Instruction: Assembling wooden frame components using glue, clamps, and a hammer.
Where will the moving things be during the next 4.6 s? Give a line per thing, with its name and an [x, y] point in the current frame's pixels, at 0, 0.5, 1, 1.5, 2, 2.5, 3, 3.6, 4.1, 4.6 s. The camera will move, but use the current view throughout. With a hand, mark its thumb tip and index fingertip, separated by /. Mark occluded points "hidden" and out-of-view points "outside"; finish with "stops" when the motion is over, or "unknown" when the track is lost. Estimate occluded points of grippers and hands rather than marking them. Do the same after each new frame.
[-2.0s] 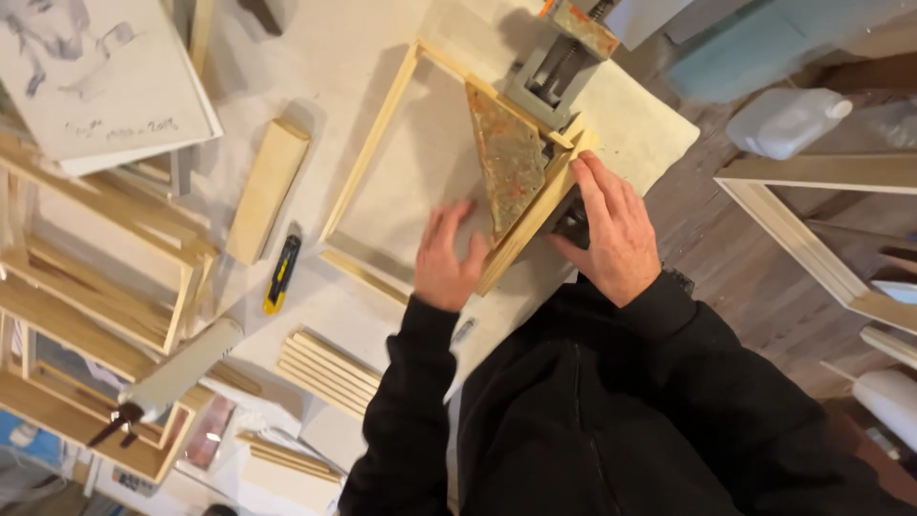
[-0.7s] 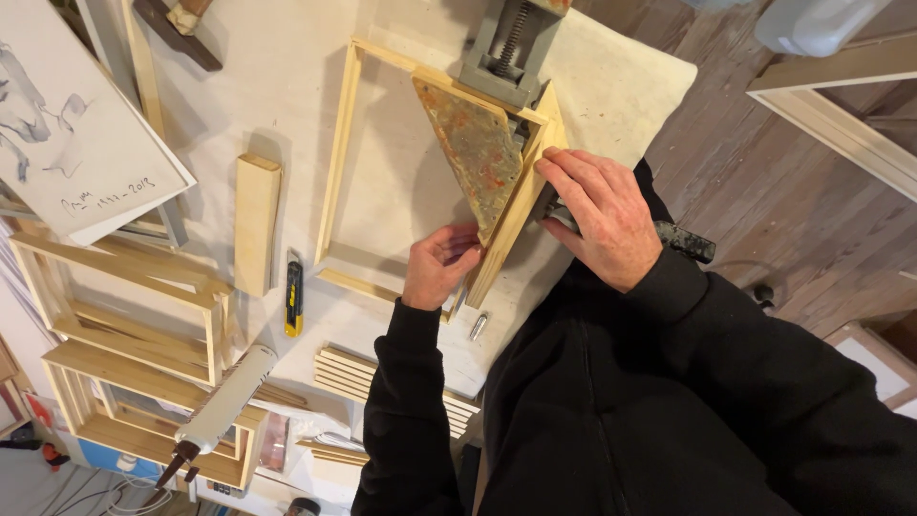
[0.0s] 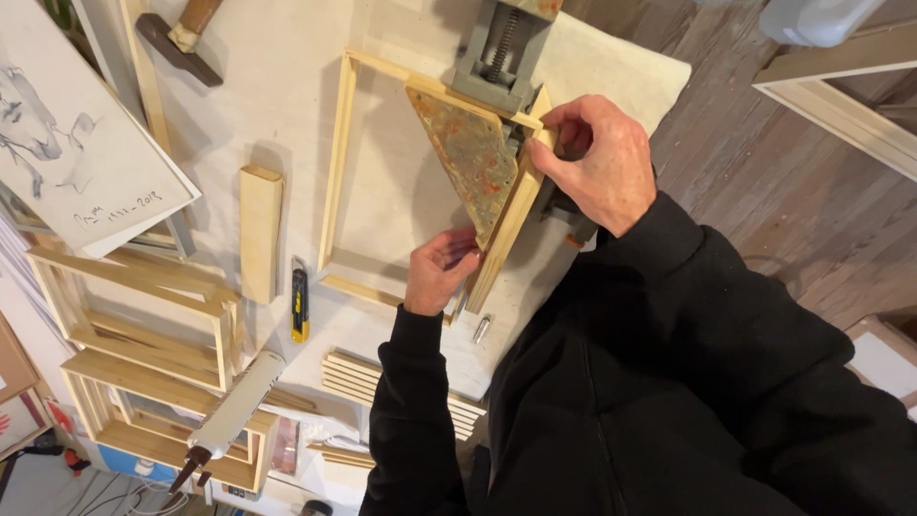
light wooden rectangular frame: [420, 186] [419, 186] [419, 191] [434, 194] stops
grey screw clamp with black handle: [567, 218] [567, 218] [567, 218] [567, 218] [567, 218] [567, 218] [567, 218] [578, 204] [584, 198] [575, 204]
left hand: [478, 255]/[476, 230] [477, 254]/[475, 229] [466, 248]/[450, 218] [537, 218]/[535, 143] [548, 212]/[542, 136] [548, 206]/[543, 129] [546, 215]/[545, 135] [543, 214]/[541, 135] [538, 212]/[533, 140] [551, 195]/[549, 123]
right hand: [534, 146]/[555, 124] [536, 137]/[553, 123] [535, 134]/[552, 121] [546, 132]/[560, 113] [582, 103]/[567, 107] [625, 128]/[632, 105] [749, 178]/[734, 192] [696, 206]/[673, 206] [663, 222]/[666, 207] [641, 242]/[652, 239]

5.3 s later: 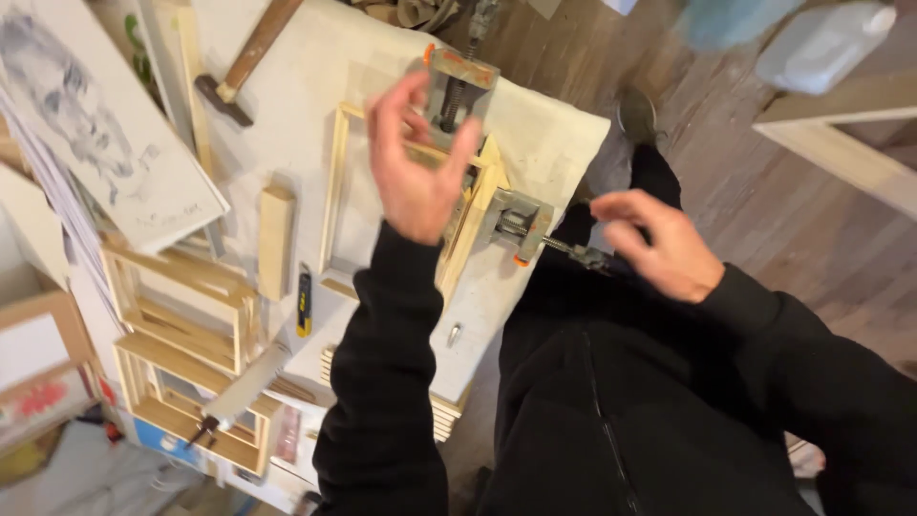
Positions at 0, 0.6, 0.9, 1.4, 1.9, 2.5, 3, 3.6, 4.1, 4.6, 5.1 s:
small metal strip of brad nails: [454, 334] [454, 334] [454, 334] [454, 334] [454, 334] [433, 301] [465, 408] [487, 438] [483, 454] [493, 464] [483, 459]
left hand: [472, 128]/[422, 79] [626, 227]/[589, 181] [803, 278]/[768, 186] [667, 318]/[654, 248] [585, 441]/[531, 384] [446, 294]/[434, 284] [482, 392]/[485, 376] [506, 415]/[518, 406] [504, 434]/[510, 418] [516, 446]/[520, 430] [505, 438]/[510, 425]
right hand: [598, 249]/[599, 214] [815, 304]/[549, 223] [738, 441]/[648, 161] [584, 452]/[522, 277] [526, 415]/[505, 339] [592, 379]/[578, 370] [500, 410]/[481, 400] [505, 430]/[488, 436] [519, 428]/[504, 425] [532, 440]/[517, 439] [543, 420]/[534, 418]

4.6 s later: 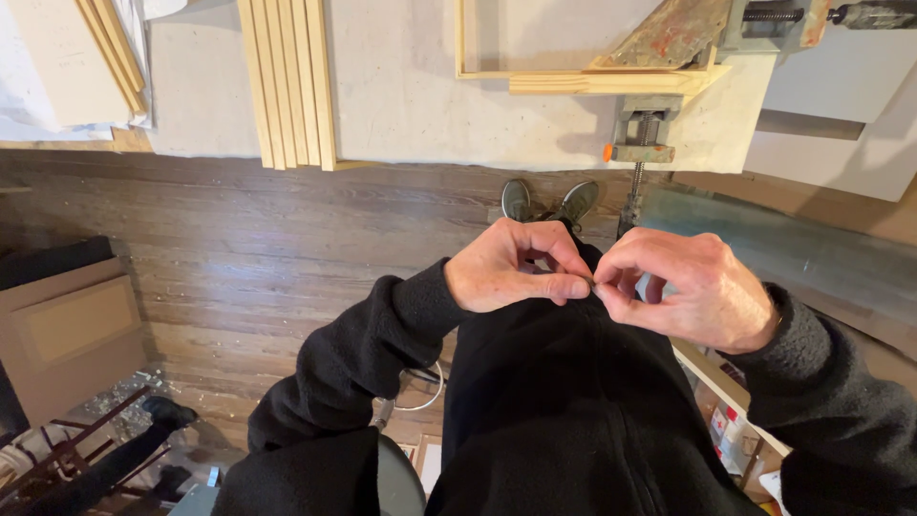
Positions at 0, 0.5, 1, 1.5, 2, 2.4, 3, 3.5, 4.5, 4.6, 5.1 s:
small metal strip of brad nails: [589, 284] [585, 270] [575, 264] [570, 261] [585, 274] [590, 285] hidden hidden [443, 119] stops
left hand: [576, 294]/[584, 285] [574, 278]/[581, 272] [563, 269]/[570, 262] [559, 268]/[566, 263] [575, 281]/[583, 275] [582, 290]/[585, 283] [503, 170]/[503, 154] [503, 133]/[495, 103] [696, 96]/[701, 84] stops
right hand: [605, 300]/[608, 285] [621, 294]/[628, 283] [621, 289]/[606, 269] [622, 286]/[649, 271] [599, 287]/[598, 265] [605, 290]/[601, 277] [680, 240]/[663, 235] [738, 183]/[737, 169] outside outside [862, 174]/[855, 164]

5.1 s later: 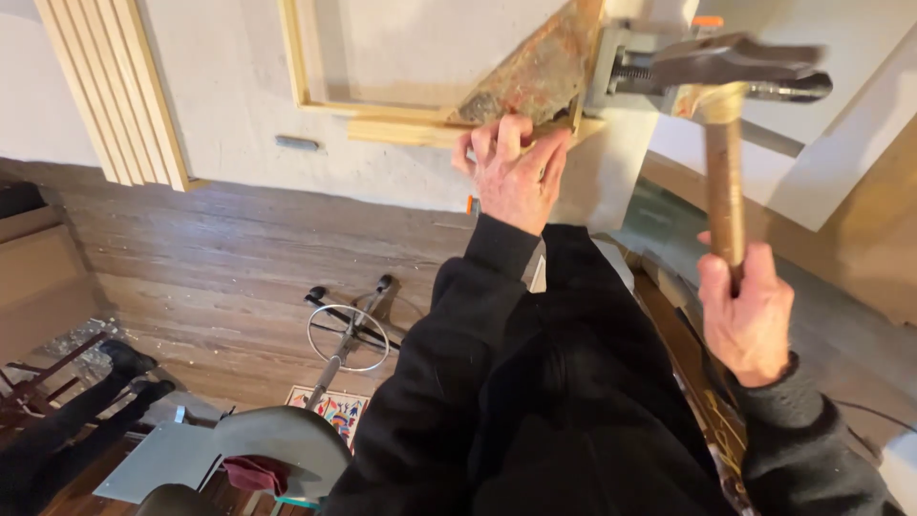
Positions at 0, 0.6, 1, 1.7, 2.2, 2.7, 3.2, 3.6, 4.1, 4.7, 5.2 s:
wooden-handled hammer: [724, 151] [660, 190] [629, 195] [634, 206] [663, 209] [638, 199] [678, 201] [660, 199] [645, 185] outside hidden
grey screw clamp with black handle: [652, 69] [652, 69] [652, 69] [652, 69] [652, 69] [652, 69] [652, 69] [652, 69] [652, 69] [652, 69] [649, 95]
left hand: [566, 144]/[564, 138] [562, 148]/[563, 138] [560, 148]/[559, 142] [563, 149]/[562, 144] [572, 151]/[552, 61] [568, 149]/[562, 57] [572, 143]/[556, 61] [572, 147]/[556, 63] [567, 150]/[562, 60] [524, 239]/[470, 202] [515, 248]/[499, 267]
right hand: [718, 256]/[719, 240] [673, 285]/[691, 260] [658, 287]/[673, 257] [659, 294]/[673, 265] [685, 317]/[704, 288] [650, 292]/[666, 274] [671, 292]/[684, 272] [665, 290]/[677, 269] [653, 278]/[669, 266] outside [727, 95]/[736, 140]

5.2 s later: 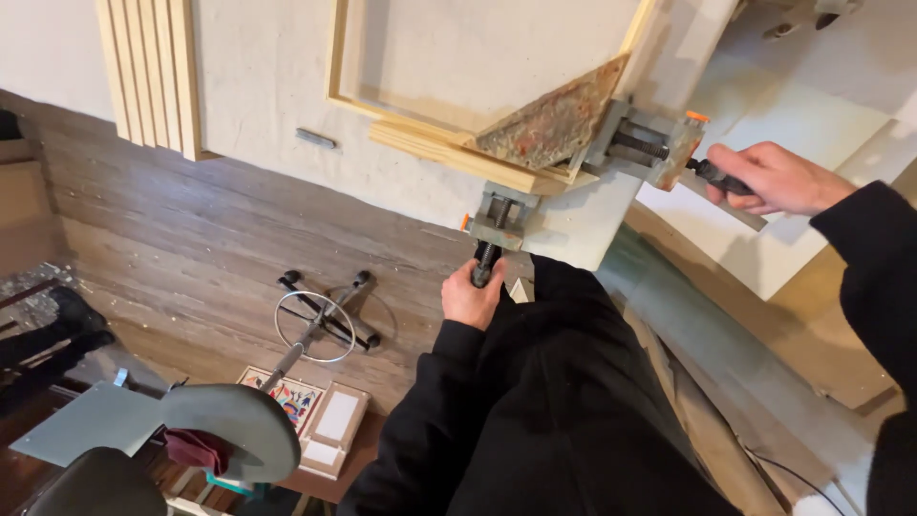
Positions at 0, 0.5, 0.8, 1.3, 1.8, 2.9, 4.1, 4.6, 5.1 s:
light wooden rectangular frame: [487, 50] [487, 50] [487, 50] [487, 50] [487, 50] [476, 40] outside outside [451, 6]
grey screw clamp with black handle: [652, 148] [645, 149] [652, 150] [646, 148] [651, 153] [625, 118] stops
left hand: [506, 264]/[487, 280] [503, 290]/[485, 303] [492, 303]/[473, 293] [464, 289]/[483, 309] [478, 303]/[481, 299] [538, 167]/[515, 85] outside unknown
right hand: [720, 161]/[721, 202] [703, 184]/[731, 175] [764, 168]/[750, 217] [740, 200]/[769, 192] [751, 188]/[743, 185] [689, 89]/[710, 68] outside [310, 173]/[336, 121] [292, 120]/[302, 91]

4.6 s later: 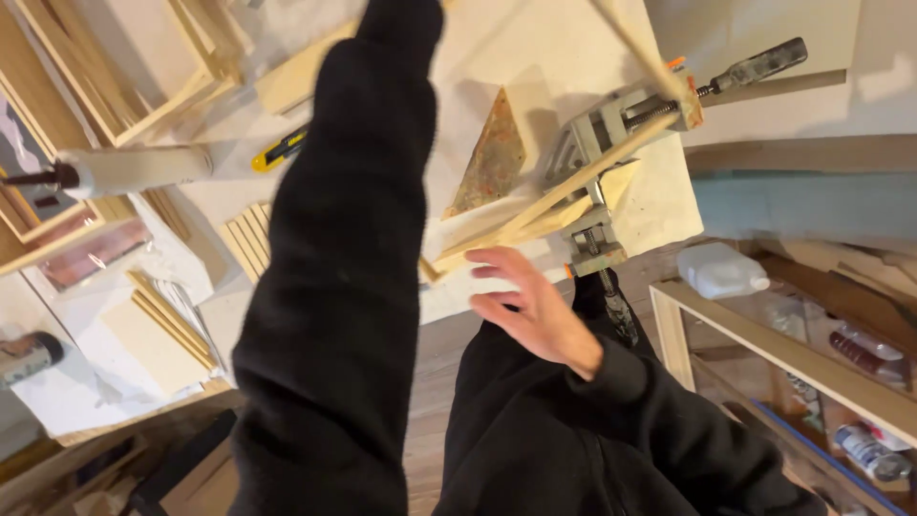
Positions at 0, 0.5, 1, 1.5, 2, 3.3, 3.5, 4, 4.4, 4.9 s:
yellow and black utility knife: [281, 149] [281, 149] [281, 149] [256, 141] [670, 260] [677, 232] [667, 241] [667, 245] [743, 229] [661, 295]
right hand: [476, 301]/[471, 256] [442, 274]/[430, 252] [468, 286]/[449, 282] [486, 295]/[465, 267] [650, 242]/[646, 212] [649, 204]/[644, 186] [648, 208]/[642, 189] [643, 209]/[643, 189] [685, 223]/[699, 206] [635, 290]/[637, 269]

